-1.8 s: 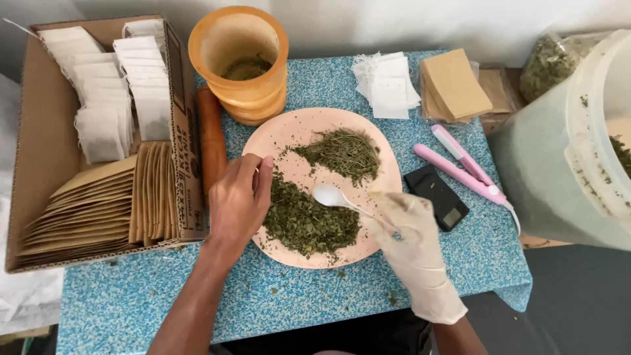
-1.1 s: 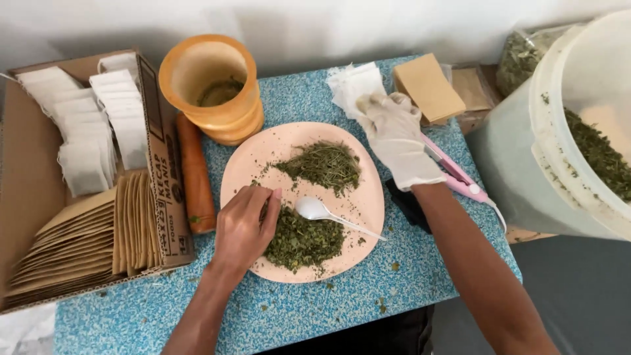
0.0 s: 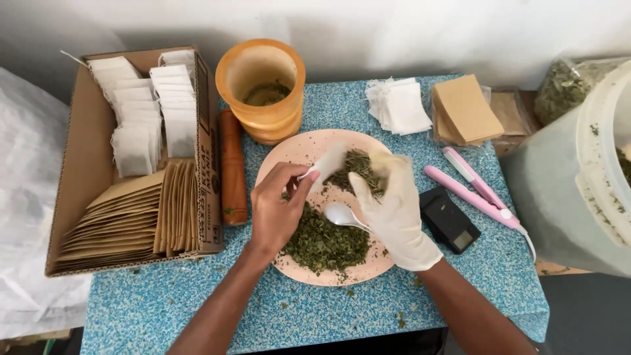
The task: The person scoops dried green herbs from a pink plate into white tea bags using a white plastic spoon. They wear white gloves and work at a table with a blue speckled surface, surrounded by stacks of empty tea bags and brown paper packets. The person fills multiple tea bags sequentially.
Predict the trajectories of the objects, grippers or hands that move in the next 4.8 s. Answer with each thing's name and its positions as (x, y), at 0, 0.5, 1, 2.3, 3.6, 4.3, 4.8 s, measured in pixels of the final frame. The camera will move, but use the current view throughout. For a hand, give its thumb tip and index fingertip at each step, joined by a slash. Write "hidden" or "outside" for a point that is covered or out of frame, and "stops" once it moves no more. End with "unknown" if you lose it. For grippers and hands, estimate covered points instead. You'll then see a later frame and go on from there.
white tea bag: (326, 166) (323, 187) (323, 194) (344, 200) (328, 201) (324, 205) (330, 193)
left hand: (314, 173)/(313, 174) (336, 187)/(326, 191) (341, 195)/(324, 155) (323, 185)/(330, 188) (325, 184)/(330, 180) (325, 191)/(327, 179) (333, 193)/(334, 185)
right hand: (354, 174)/(375, 168) (321, 203)/(330, 198) (335, 197)/(332, 191) (354, 177)/(350, 173) (355, 179)/(347, 171) (344, 190)/(339, 179) (348, 192)/(344, 183)

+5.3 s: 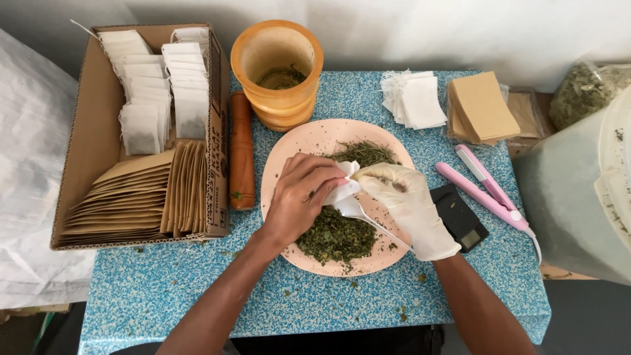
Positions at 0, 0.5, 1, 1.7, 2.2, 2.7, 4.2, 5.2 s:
white plastic spoon: (367, 218) (367, 218) (367, 218) (367, 218) (367, 218) (367, 218) (381, 168) (375, 189)
white tea bag: (342, 184) (339, 185) (340, 192) (340, 194) (342, 194) (312, 164) (308, 184) (314, 187)
left hand: (340, 180)/(345, 177) (335, 177)/(342, 175) (340, 181)/(346, 178) (347, 200)/(351, 172) (354, 209)/(353, 179) (330, 175)/(318, 148) (313, 196)/(315, 156) (325, 199)/(323, 169)
right hand: (362, 181)/(354, 175) (350, 190)/(348, 175) (341, 198)/(344, 183) (345, 210)/(343, 193) (347, 201)/(342, 187) (372, 240)/(378, 215) (402, 162)/(386, 164) (391, 168)/(380, 180)

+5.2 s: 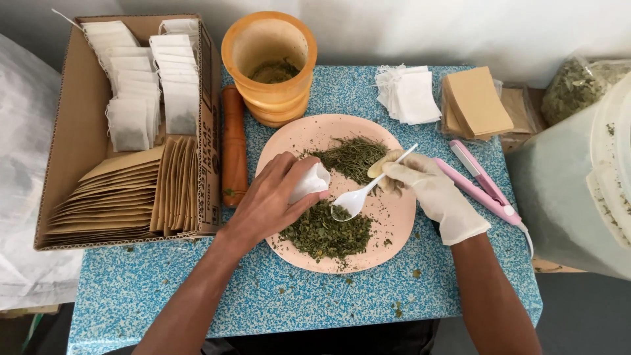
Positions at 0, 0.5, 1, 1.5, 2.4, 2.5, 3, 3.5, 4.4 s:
white plastic spoon: (372, 184) (382, 168) (350, 188) (389, 164) (371, 169) (371, 171) (371, 165) (356, 188) (389, 162)
white tea bag: (310, 182) (319, 198) (318, 191) (314, 185) (315, 191) (315, 190) (308, 174) (310, 176) (315, 190)
left hand: (321, 195)/(319, 164) (332, 214)/(332, 175) (331, 208)/(326, 167) (327, 201)/(321, 163) (332, 209)/(323, 163) (326, 206)/(324, 162) (315, 189)/(310, 148) (317, 189)/(310, 155) (326, 206)/(321, 169)
right hand: (388, 163)/(376, 175) (404, 153)/(390, 156) (353, 187)/(333, 182) (421, 154)/(401, 159) (395, 164)/(376, 166) (394, 164)/(373, 168) (392, 154)/(377, 159) (370, 172)/(356, 183) (418, 143)/(406, 147)

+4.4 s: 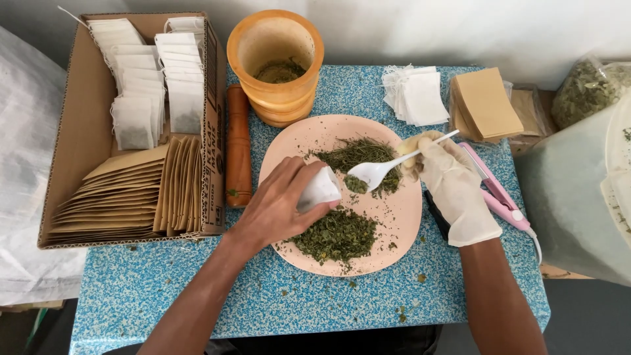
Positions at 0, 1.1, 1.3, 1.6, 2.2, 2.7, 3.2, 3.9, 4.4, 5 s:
white plastic spoon: (394, 163) (368, 209) (381, 205) (372, 181) (375, 188) (371, 190) (382, 185) (382, 170) (371, 199) (400, 171)
left hand: (330, 207)/(325, 169) (335, 211)/(331, 170) (333, 208)/(327, 167) (327, 194)/(321, 154) (329, 196)/(318, 148) (331, 196)/(322, 157) (333, 207)/(326, 163) (339, 217)/(337, 176) (340, 218)/(336, 176) (330, 200)/(327, 162)
right hand: (425, 144)/(412, 148) (381, 222)/(368, 213) (403, 223)/(388, 212) (393, 165)/(376, 171) (391, 164)/(376, 178) (384, 168)/(375, 183) (401, 159)/(385, 171) (408, 148)/(392, 159) (393, 201)/(373, 194) (438, 163)/(409, 167)

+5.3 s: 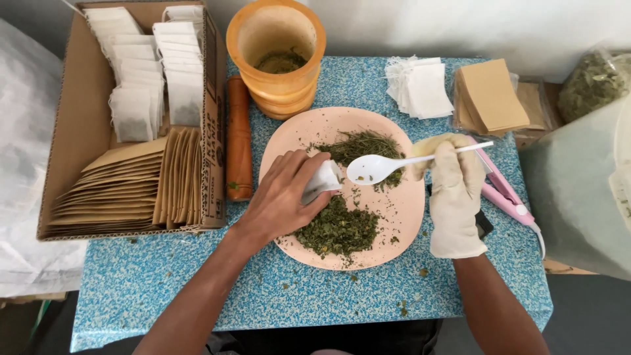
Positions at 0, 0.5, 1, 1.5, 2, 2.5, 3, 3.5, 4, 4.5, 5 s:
white plastic spoon: (406, 162) (399, 164) (403, 162) (388, 167) (369, 183) (401, 166) (395, 161) (374, 197) (384, 172) (404, 175) (391, 188)
left hand: (328, 193)/(329, 159) (330, 196)/(331, 161) (332, 198)/(332, 161) (333, 192)/(329, 153) (335, 190)/(330, 146) (334, 197)/(331, 156) (343, 209)/(342, 166) (340, 204)/(338, 159) (333, 188)/(329, 149) stops
right hand: (444, 145)/(422, 154) (437, 149)/(407, 157) (441, 148)/(414, 157) (409, 145)/(392, 161) (387, 161)/(373, 174) (429, 142)/(412, 151) (424, 143)/(406, 153) (394, 213)/(382, 204) (404, 160)/(385, 167) (409, 149)/(398, 167) (395, 158)/(387, 182)

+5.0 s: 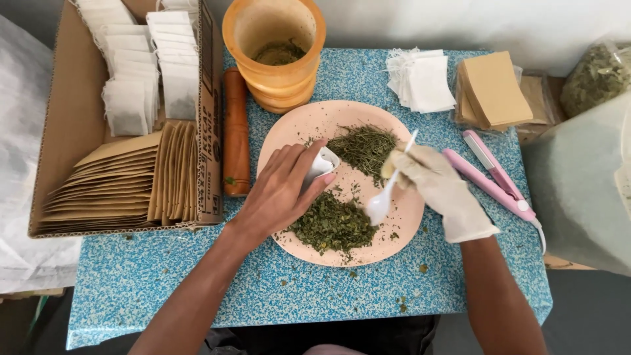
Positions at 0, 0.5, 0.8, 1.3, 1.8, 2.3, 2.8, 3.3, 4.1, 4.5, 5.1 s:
white plastic spoon: (390, 183) (377, 183) (386, 173) (399, 155) (367, 190) (386, 170) (380, 182) (386, 180) (370, 184) (379, 178) (393, 170)
white tea bag: (321, 166) (321, 167) (323, 171) (326, 183) (326, 181) (318, 166) (319, 165) (319, 166) (321, 169) (321, 169) (324, 184)
left hand: (332, 180)/(325, 143) (331, 180)/(325, 143) (334, 185)/(326, 143) (340, 200)/(336, 156) (336, 198)/(337, 156) (331, 182)/(324, 142) (331, 180)/(325, 142) (330, 180)/(324, 143) (333, 184)/(326, 143) (332, 184)/(325, 143) (337, 197)/(348, 165)
right hand: (395, 153)/(386, 176) (391, 152)/(378, 172) (408, 145)/(389, 162) (436, 131)/(414, 142) (392, 201)/(372, 192) (415, 152)/(388, 163) (391, 156)/(375, 170) (394, 154)/(382, 175) (382, 159)/(371, 173) (402, 151)/(384, 166) (420, 142)/(401, 157)

